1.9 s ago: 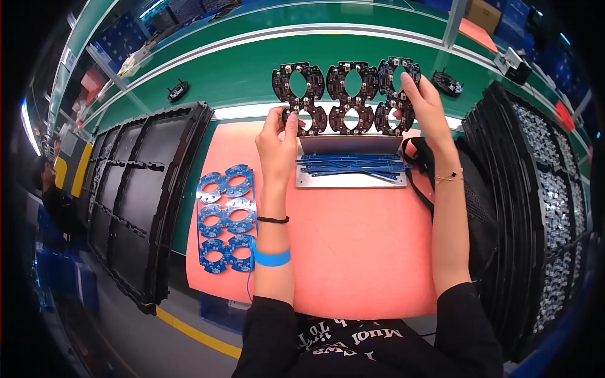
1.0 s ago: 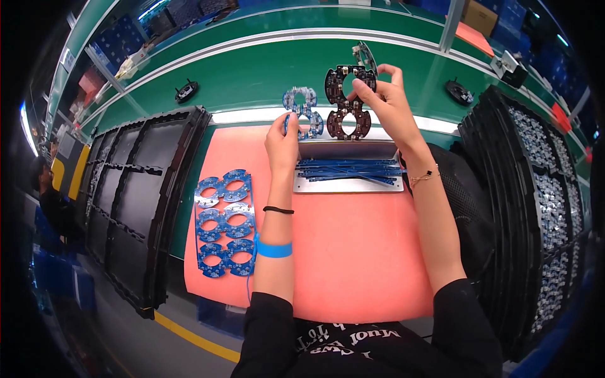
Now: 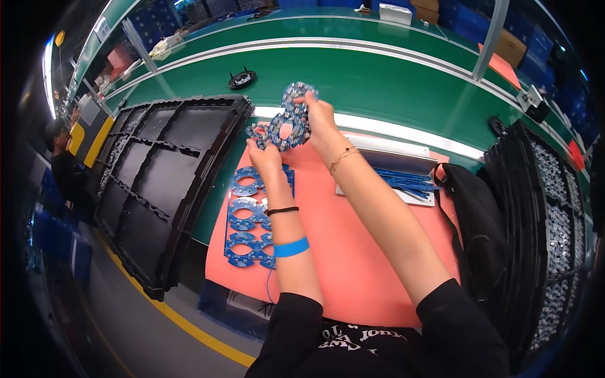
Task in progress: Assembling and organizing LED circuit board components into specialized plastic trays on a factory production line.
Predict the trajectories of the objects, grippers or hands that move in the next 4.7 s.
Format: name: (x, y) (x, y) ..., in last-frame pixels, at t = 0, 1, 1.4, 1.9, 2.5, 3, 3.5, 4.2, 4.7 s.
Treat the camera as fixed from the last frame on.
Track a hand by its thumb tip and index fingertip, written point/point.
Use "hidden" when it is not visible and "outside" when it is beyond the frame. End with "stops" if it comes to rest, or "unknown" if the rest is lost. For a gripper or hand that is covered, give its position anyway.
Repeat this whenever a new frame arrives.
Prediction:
blue figure-eight circuit board: (291, 121) (305, 132) (303, 136) (306, 133) (296, 135) stops
blue figure-eight circuit board: (299, 102) (309, 101) (340, 118) (340, 125) (328, 138) stops
thin circuit board edge strip: (392, 154) (392, 154) (392, 154) (392, 154) (392, 154) (392, 154) (385, 144) hidden hidden
left hand: (267, 141)/(250, 137) (271, 144)/(254, 133) (275, 142)/(253, 131) (325, 152)/(306, 127) (308, 159)/(297, 134) (309, 148)/(293, 127) (313, 142)/(300, 126) (253, 134)/(245, 116) (297, 247)/(244, 193)
right hand: (308, 91)/(293, 101) (313, 87)/(309, 101) (344, 102)/(343, 98) (345, 104)/(344, 109) (332, 119)/(336, 121) (349, 135)/(350, 131) (355, 136)/(355, 133) (318, 181)/(322, 173) (267, 175)/(259, 149)

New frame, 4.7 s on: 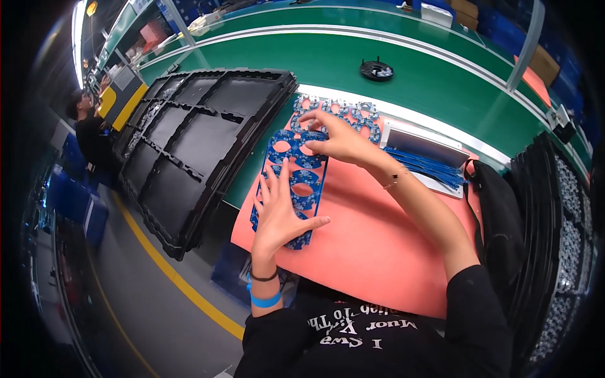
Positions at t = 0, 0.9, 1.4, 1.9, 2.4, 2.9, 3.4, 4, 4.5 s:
blue six-ring circuit board panel: (290, 187) (252, 305) (252, 288) (245, 288) (251, 287) stops
left hand: (328, 221)/(283, 162) (233, 312)/(237, 299) (233, 299)/(237, 285) (233, 299)/(234, 283) (239, 296)/(240, 290) (242, 296)/(245, 282) (237, 298)/(241, 280) (236, 297)/(240, 282) (240, 296)/(243, 292)
right hand: (308, 146)/(303, 122) (223, 297)/(221, 291) (223, 270)/(217, 268) (217, 271)/(212, 268) (225, 266)/(221, 266) (223, 258)/(220, 256) (222, 258)/(220, 257) (224, 256)/(221, 254) (230, 256)/(225, 256)

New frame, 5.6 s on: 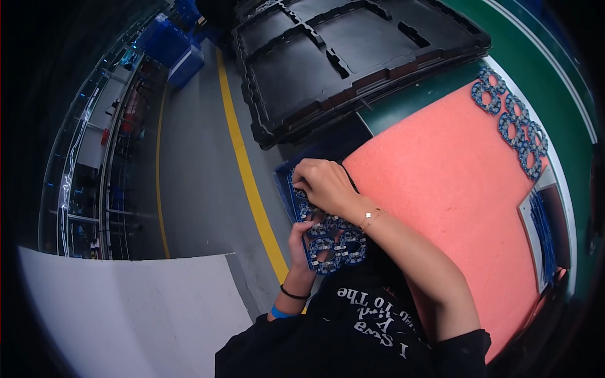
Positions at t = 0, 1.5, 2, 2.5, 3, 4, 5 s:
blue six-ring circuit board panel: (325, 217) (311, 207) (310, 207) (309, 207) (309, 207) (310, 204) (304, 205)
left hand: (305, 222)/(322, 207) (280, 204)/(299, 203) (279, 203)/(297, 201) (279, 203)/(299, 200) (278, 205)/(298, 198) (275, 204)/(300, 193) (267, 206)/(294, 195)
right hand: (302, 184)/(301, 179) (301, 200)/(300, 194) (307, 202)/(302, 196) (308, 201)/(306, 196) (303, 207)/(302, 205) (295, 210)/(293, 204) (307, 190)/(305, 188)

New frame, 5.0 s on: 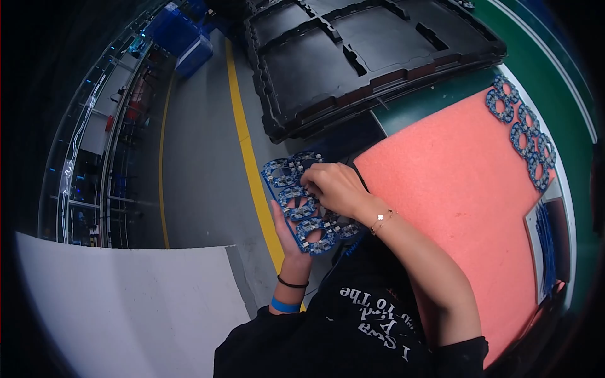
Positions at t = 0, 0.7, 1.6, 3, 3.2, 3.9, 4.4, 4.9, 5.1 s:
blue six-ring circuit board panel: (311, 201) (311, 204) (302, 204) (290, 207) (291, 208) (302, 210) (309, 215) (311, 217) (316, 216)
left hand: (273, 200)/(301, 190) (270, 206)/(297, 195) (262, 206)/(290, 188) (249, 214)/(276, 193) (250, 214)/(276, 193) (260, 215)/(291, 197) (268, 216)/(299, 202) (272, 218)/(302, 202) (276, 217)/(305, 206)
right hand: (315, 187)/(313, 184) (317, 193)/(314, 190) (322, 193)/(317, 190) (324, 189)/(319, 185) (324, 186)/(319, 182) (321, 175)/(315, 169) (327, 171)/(321, 166) (325, 164)/(321, 160) (320, 172)/(317, 169)

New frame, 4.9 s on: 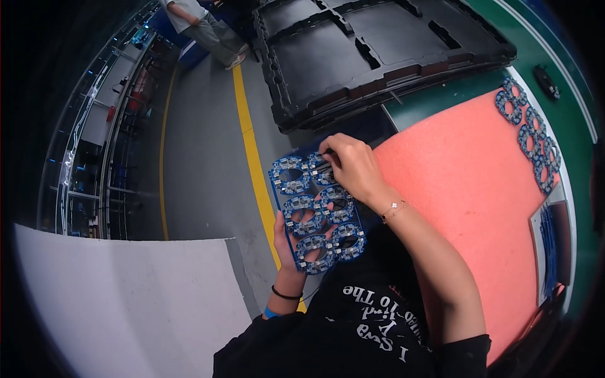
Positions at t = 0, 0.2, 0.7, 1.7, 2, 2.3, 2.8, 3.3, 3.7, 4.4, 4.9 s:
blue six-ring circuit board panel: (318, 211) (322, 210) (319, 211) (310, 204) (310, 205) (313, 206) (302, 200) (292, 193) stops
left hand: (277, 211)/(308, 195) (282, 210)/(311, 199) (280, 209)/(310, 194) (267, 210)/(301, 192) (264, 211)/(300, 191) (266, 211)/(301, 192) (259, 206)/(288, 186) (256, 195)/(282, 173) (261, 196)/(286, 177) stops
right hand: (333, 157)/(330, 153) (329, 165)/(325, 161) (326, 171)/(324, 169) (337, 159)/(335, 157) (337, 153)/(333, 149) (338, 153)/(335, 150) (318, 190)/(316, 184) (313, 216)/(312, 208) (317, 208)/(314, 201) (308, 217)/(309, 208) (312, 222)/(313, 216)

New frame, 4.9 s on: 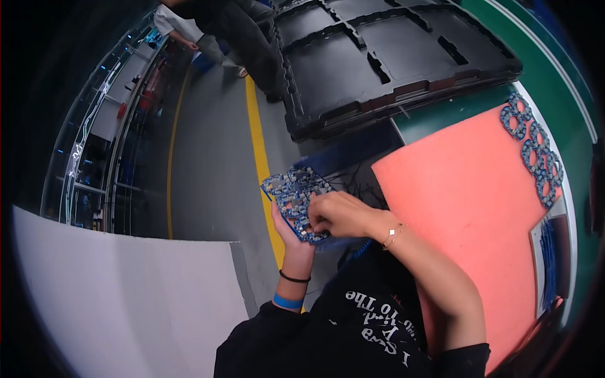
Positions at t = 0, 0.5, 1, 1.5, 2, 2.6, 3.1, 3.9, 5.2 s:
right hand: (319, 229)/(321, 224) (312, 229)/(308, 223) (312, 235)/(311, 228) (314, 221)/(313, 217) (325, 225)/(322, 219) (338, 202)/(334, 198) (344, 209)/(338, 208) (339, 209)/(337, 206) (329, 217)/(323, 213)

